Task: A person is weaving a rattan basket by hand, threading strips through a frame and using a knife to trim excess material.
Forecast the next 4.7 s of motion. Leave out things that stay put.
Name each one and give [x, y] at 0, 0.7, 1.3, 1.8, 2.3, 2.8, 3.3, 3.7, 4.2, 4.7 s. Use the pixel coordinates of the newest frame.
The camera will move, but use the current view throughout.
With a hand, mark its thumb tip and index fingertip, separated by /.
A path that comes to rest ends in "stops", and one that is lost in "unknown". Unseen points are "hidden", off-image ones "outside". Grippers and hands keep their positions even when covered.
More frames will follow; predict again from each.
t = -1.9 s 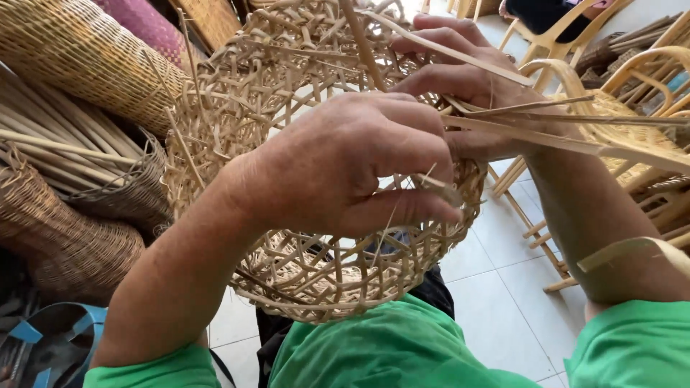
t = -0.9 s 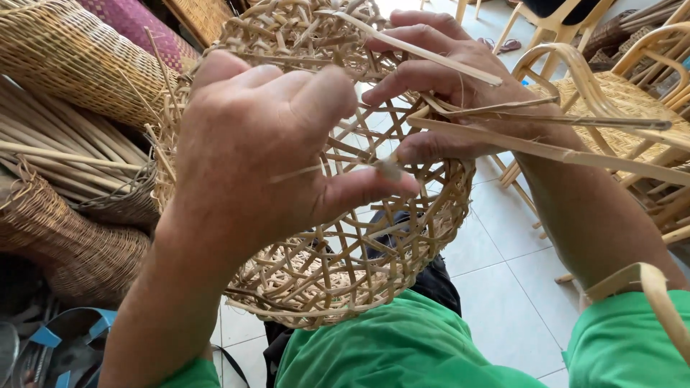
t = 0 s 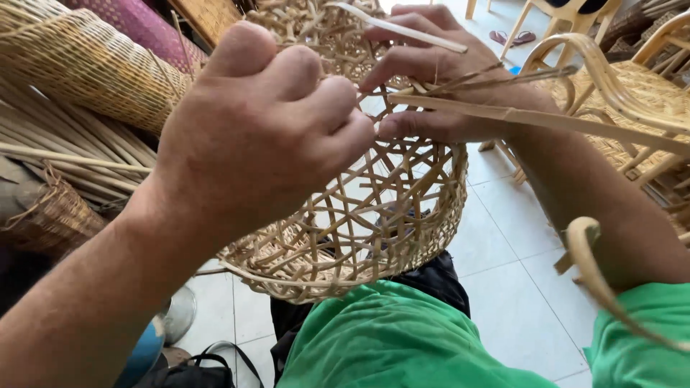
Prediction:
open-weave rattan basket: [334, 189] [352, 184] [311, 94] [332, 174] [343, 172] [338, 214] [321, 174] [338, 233] [307, 179] [295, 188]
short thick rattan strip: hidden hidden hidden [347, 84] [357, 76] [298, 15] hidden hidden hidden [382, 47]
left hand: [369, 108]/[317, 131] [319, 109]/[308, 135] [332, 130]/[325, 168] [320, 78]/[316, 94] [315, 137]/[303, 135] [353, 107]/[326, 82] [369, 59]/[354, 90] [391, 111]/[398, 93] [391, 107]/[391, 3] [358, 147]/[340, 42]
right hand: [384, 136]/[365, 87] [370, 151]/[381, 137] [393, 148]/[402, 135] [391, 126]/[390, 118] [394, 143]/[357, 113] [395, 115]/[411, 111] [385, 128]/[390, 130] [387, 138]/[405, 146] [355, 111]/[374, 106] [363, 93]/[376, 115]

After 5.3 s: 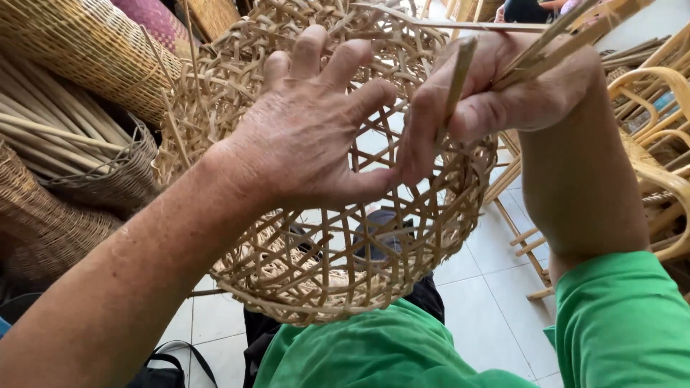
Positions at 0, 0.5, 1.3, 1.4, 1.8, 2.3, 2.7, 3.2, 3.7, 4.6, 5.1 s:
open-weave rattan basket: [334, 216] [342, 210] [344, 212] [341, 209] [338, 211] [335, 218] [341, 219] [349, 197] [336, 199] [375, 165] [376, 167]
short thick rattan strip: [451, 102] [462, 48] [449, 113] [448, 113] [449, 112] [410, 118] [450, 38] hidden hidden [452, 119] [437, 57]
left hand: [410, 173]/[394, 97] [405, 184]/[400, 102] [399, 179]/[412, 99] [401, 180]/[414, 100] [437, 171]/[389, 109] [432, 164]/[409, 84] [439, 170]/[410, 94] [448, 161]/[405, 94] [442, 153]/[386, 106] [399, 204]/[403, 98] [380, 191]/[403, 116]
right hand: [446, 135]/[404, 164] [468, 82]/[469, 134] [649, 63]/[451, 36] [643, 52]/[461, 33] outside [470, 71]/[393, 24] [463, 28]/[462, 113] [512, 38]/[475, 95] [532, 64]/[511, 112] [484, 72]/[436, 98] [430, 65]/[390, 74]

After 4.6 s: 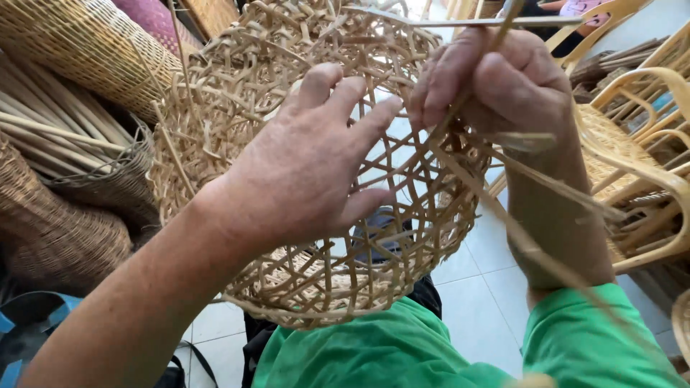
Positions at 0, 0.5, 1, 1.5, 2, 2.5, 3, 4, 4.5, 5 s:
open-weave rattan basket: [372, 167] [374, 170] [297, 95] [317, 152] [315, 158] [316, 153] [365, 225] [349, 147] [326, 97] [371, 163]
short thick rattan strip: [447, 121] [431, 60] [428, 82] [423, 146] [421, 146] [425, 146] [429, 147] [421, 145] [411, 107] [420, 87]
left hand: [397, 204]/[398, 99] [378, 192]/[398, 117] [382, 213]/[397, 129] [354, 197]/[335, 198] [321, 235]/[355, 197] [341, 223]/[317, 233] [376, 144]/[395, 131] [405, 55]/[399, 55] [369, 194]/[360, 132] [388, 130]/[374, 56]
right hand: [478, 75]/[431, 100] [425, 68]/[384, 76] [427, 97]/[392, 67] [427, 96]/[398, 73] [418, 84]/[396, 68] [433, 83]/[409, 77] [435, 104]/[411, 113] [505, 170]/[416, 173] [536, 45]/[463, 107] [523, 50]/[454, 108]

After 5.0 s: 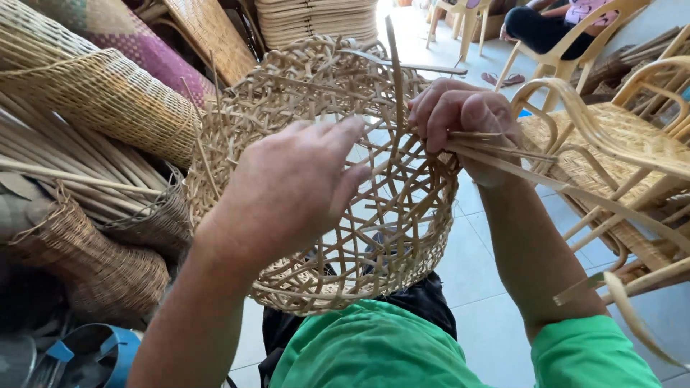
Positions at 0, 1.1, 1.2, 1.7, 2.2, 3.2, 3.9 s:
open-weave rattan basket: [361, 199] [274, 167] [270, 168] [288, 182] [289, 181] [316, 166] [310, 174]
short thick rattan strip: [397, 135] [374, 119] [369, 133] [398, 166] [399, 154] [403, 196] [405, 195]
left hand: [374, 171]/[360, 112] [378, 141]/[385, 146] [372, 150]/[377, 157] [401, 186]/[404, 192] [405, 180]/[403, 185] [406, 183]/[408, 175] [402, 186]/[406, 176]
right hand: [472, 103]/[431, 149] outside [651, 229]/[620, 205] [453, 199]/[422, 191] [544, 238]/[530, 227] outside outside

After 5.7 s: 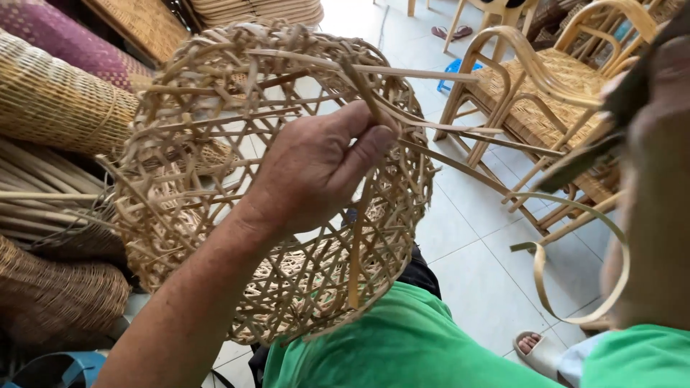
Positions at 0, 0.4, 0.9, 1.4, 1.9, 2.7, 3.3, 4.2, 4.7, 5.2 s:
open-weave rattan basket: [248, 178] [251, 167] [248, 164] [245, 172] [288, 226] [223, 172] [225, 170] [233, 177] [230, 182] [235, 176]
wooden-handled knife: [615, 124] [455, 245] [456, 251] [586, 68] [410, 98] [389, 102] [393, 80] [411, 70] [397, 123] [407, 115]
short thick rattan strip: [372, 172] [382, 153] [369, 164] [386, 154] [376, 169] [367, 162] [362, 175] [353, 204] [359, 186] [353, 212]
left hand: [385, 134]/[387, 138] [386, 122]/[386, 130] [384, 122]/[379, 132] [389, 107]/[411, 116] [368, 116]/[395, 107] [390, 105]/[385, 98] [381, 127]/[397, 136] [399, 113]/[374, 138] [400, 128]/[404, 81] [386, 134]/[410, 76]
right hand: [680, 40]/[661, 39] [459, 190]/[452, 193] [454, 241]/[441, 209] [579, 123]/[561, 38] [452, 135]/[406, 44] [427, 140]/[384, 31] [429, 116]/[397, 13] [434, 109]/[401, 29] [428, 159]/[406, 50] [431, 153]/[403, 47]

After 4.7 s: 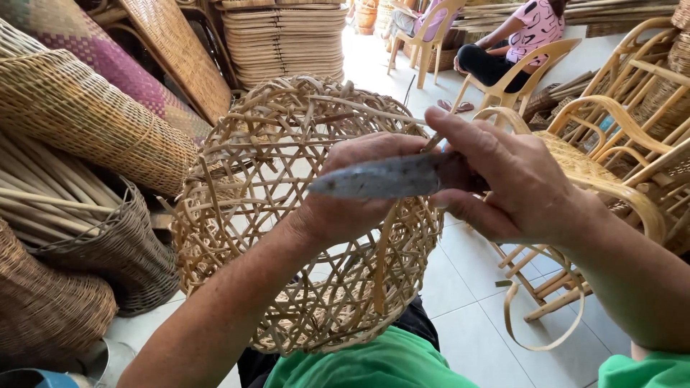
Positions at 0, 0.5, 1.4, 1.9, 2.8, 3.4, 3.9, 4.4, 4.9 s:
open-weave rattan basket: [286, 205] [290, 201] [298, 205] [305, 206] [285, 207] [291, 203] [373, 207] [379, 207] [360, 212]
wooden-handled knife: [426, 175] [436, 170] [441, 167] [497, 144] [608, 162] hidden hidden hidden hidden
short thick rattan strip: [388, 221] [381, 242] [369, 264] [381, 275] [395, 206] [403, 191] [414, 194] [423, 195] [424, 201]
left hand: [425, 179]/[433, 146] [414, 182]/[438, 142] [439, 193]/[446, 139] [437, 188]/[466, 153] [402, 149]/[411, 149] [389, 149]/[397, 145] [374, 149]/[385, 143] [371, 148]/[382, 141] [370, 151]/[382, 147]
right hand: [446, 206]/[437, 125] [449, 201]/[436, 123] [451, 193]/[436, 130] [499, 164]/[470, 100] [620, 162]/[585, 94] unknown

